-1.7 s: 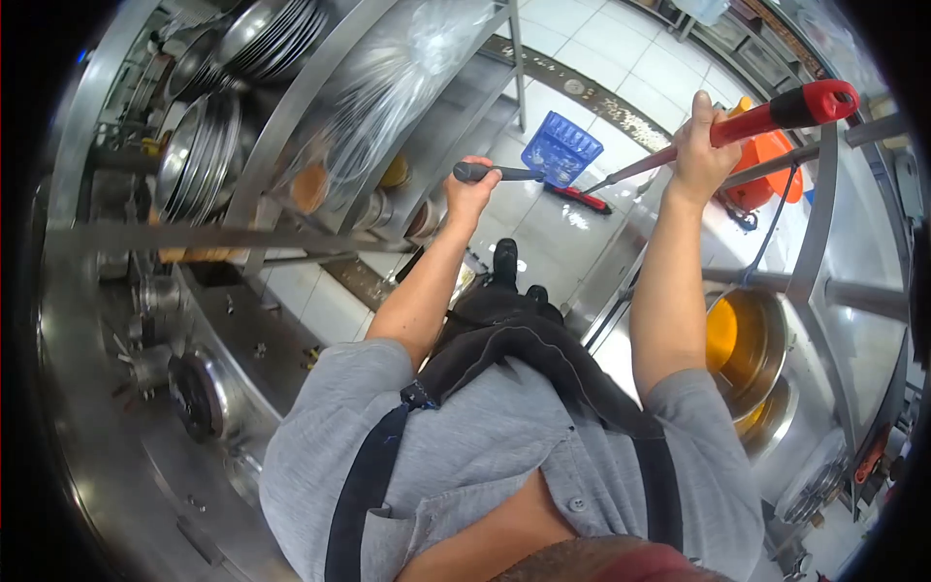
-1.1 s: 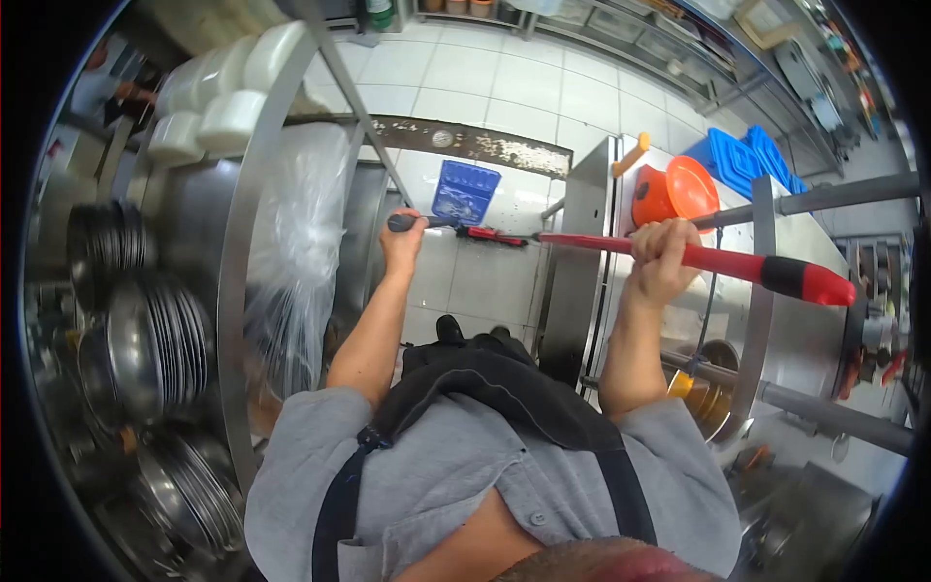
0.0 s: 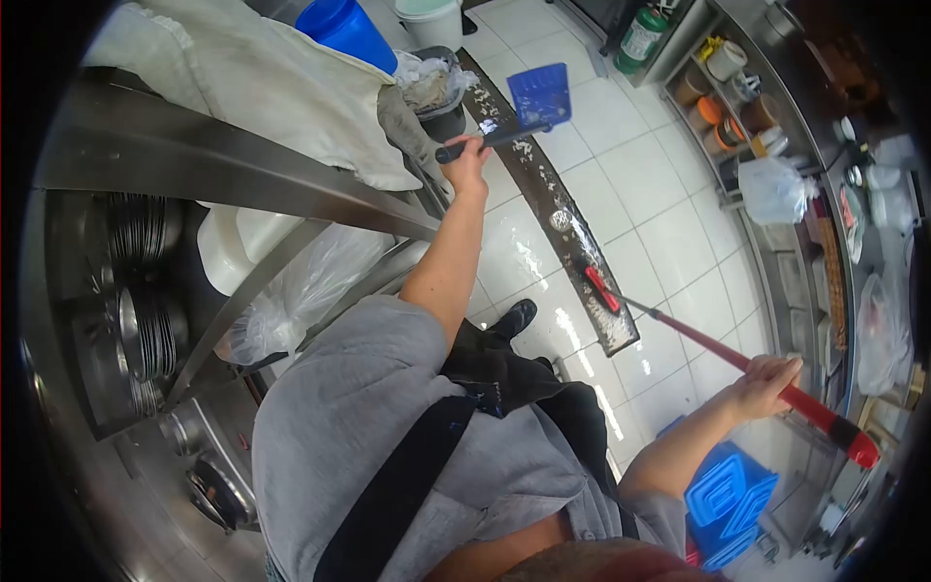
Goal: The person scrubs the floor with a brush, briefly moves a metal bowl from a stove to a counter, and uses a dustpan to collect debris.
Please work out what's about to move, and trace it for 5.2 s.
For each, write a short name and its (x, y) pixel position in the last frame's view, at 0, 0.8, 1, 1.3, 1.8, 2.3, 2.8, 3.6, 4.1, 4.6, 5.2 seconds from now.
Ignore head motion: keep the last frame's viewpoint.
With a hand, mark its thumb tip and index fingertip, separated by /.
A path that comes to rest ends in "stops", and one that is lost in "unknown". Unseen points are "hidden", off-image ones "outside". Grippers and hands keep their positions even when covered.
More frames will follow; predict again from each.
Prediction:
red long-handled floor brush: (706, 342) (687, 337) (666, 384) (567, 503) (354, 551) (262, 553) (225, 516) (249, 531) (282, 549) (285, 544) (250, 525)
blue dustpan with long dark handle: (538, 99) (497, 56) (540, 131) (563, 243) (504, 342) (402, 450) (324, 480) (351, 509) (351, 505) (356, 507) (340, 501)
left hand: (479, 139)/(468, 138) (420, 145)/(431, 147) (465, 163)/(462, 166) (536, 222)/(530, 217) (500, 331)/(502, 322) (406, 437)/(413, 435) (331, 478)/(337, 478) (356, 510)/(357, 512) (351, 508)/(349, 510) (354, 512)/(351, 513) (365, 519)/(365, 522)
right hand: (798, 361)/(774, 378) (786, 369)/(760, 386) (739, 434)/(709, 441) outside/(542, 570) outside/(322, 580) (236, 567)/(237, 554) (169, 510)/(179, 509) (221, 541)/(223, 536) (250, 579)/(253, 572) outside/(241, 577) (208, 561)/(214, 555)

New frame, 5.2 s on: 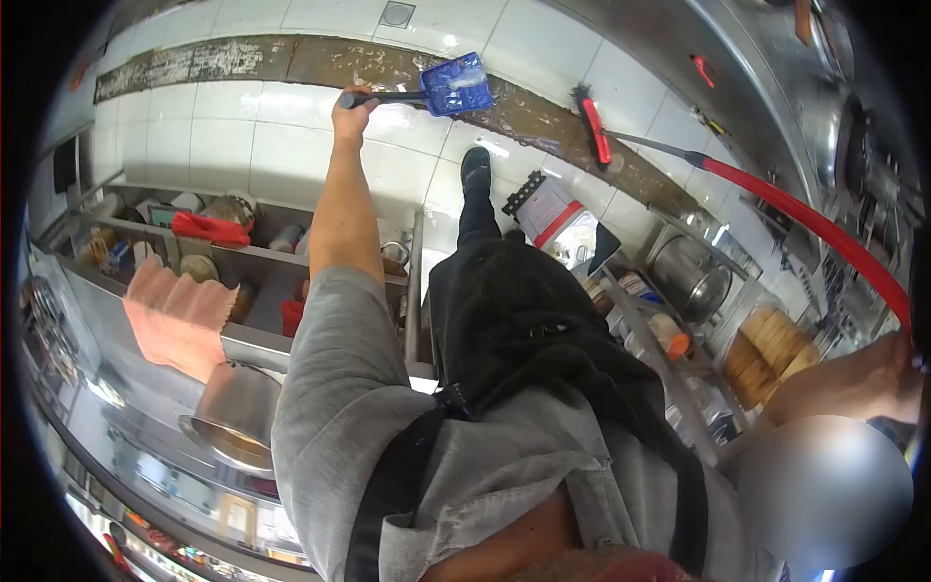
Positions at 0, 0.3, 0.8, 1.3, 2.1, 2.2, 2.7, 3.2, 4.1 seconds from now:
red long-handled floor brush: (756, 186) (798, 273) (824, 314) (815, 365) (524, 462) (489, 484) (363, 456) (357, 420) (401, 454)
blue dustpan with long dark handle: (454, 87) (503, 83) (520, 84) (411, 195) (452, 245) (461, 256) (476, 283) (506, 329) (498, 425)
left hand: (377, 105)/(371, 94) (375, 112)/(363, 102) (358, 170)/(338, 163) (378, 275)/(362, 278) (464, 307)/(455, 312) (474, 313)/(466, 318) (514, 327)/(506, 334) (542, 357)/(536, 364) (536, 427)/(539, 431)

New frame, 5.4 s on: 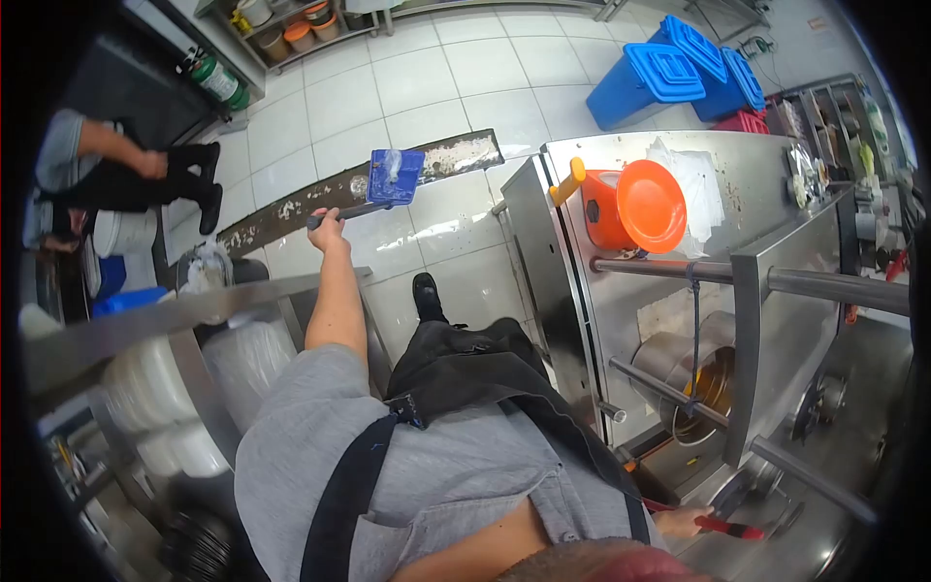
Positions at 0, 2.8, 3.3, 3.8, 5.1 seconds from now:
red long-handled floor brush: (716, 525) hidden hidden (572, 165) (568, 380)
blue dustpan with long dark handle: (393, 178) (152, 228) (151, 222) (330, 105) (550, 158)
left hand: (337, 209)/(325, 209) (214, 298)/(225, 277) (208, 287)/(216, 273) (288, 141)/(284, 143) (536, 160)/(536, 155)

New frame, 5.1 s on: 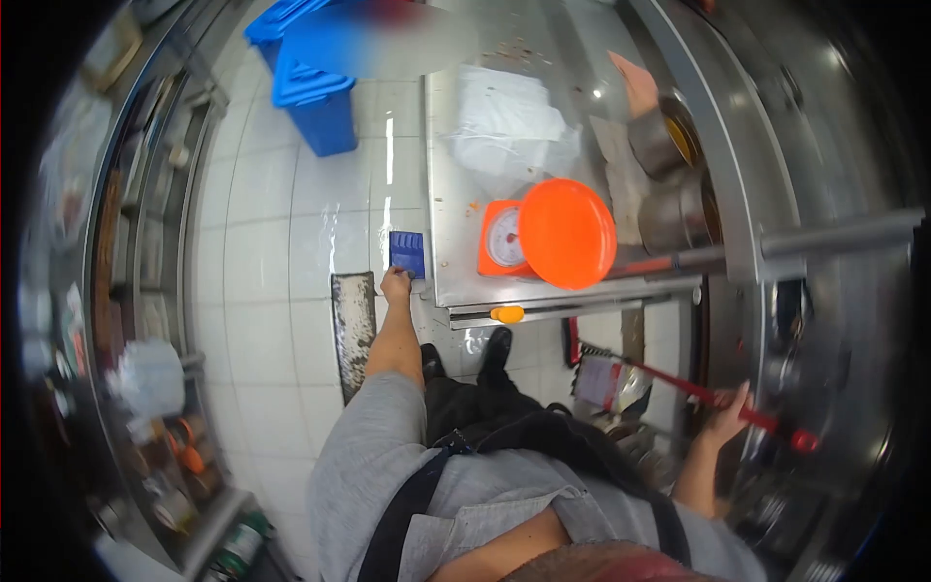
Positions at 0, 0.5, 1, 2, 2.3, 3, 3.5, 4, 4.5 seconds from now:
red long-handled floor brush: (681, 384) (728, 413) (761, 395) (775, 377) (779, 386) (770, 372) (792, 294) (748, 192) (782, 181)
left hand: (407, 272)/(398, 268) (408, 350)/(399, 341) (541, 362)/(529, 358) (739, 378)/(736, 371) (743, 397)/(741, 391) (741, 394)/(738, 388) (793, 331)/(789, 327) (719, 193)/(714, 186) (761, 188)/(758, 187)
right hand: (747, 384)/(733, 401) (766, 423)/(752, 433) (764, 405)/(758, 412) (824, 390)/(818, 390) (828, 387)/(822, 393) (804, 353)/(805, 356) (868, 340)/(862, 334) (798, 214)/(796, 217) (841, 202)/(835, 200)

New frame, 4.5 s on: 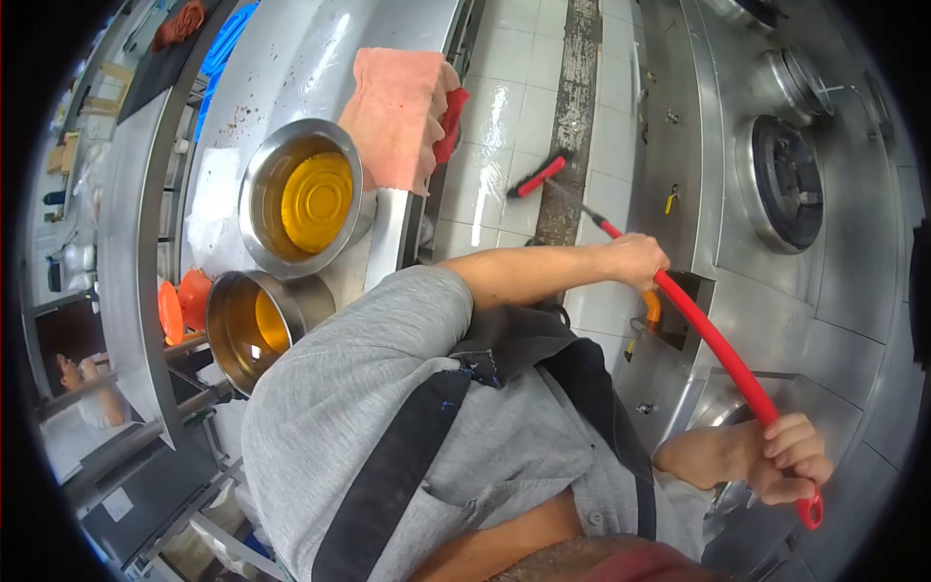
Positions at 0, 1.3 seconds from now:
red long-handled floor brush: (672, 290) outside
left hand: (655, 278)/(651, 273) outside

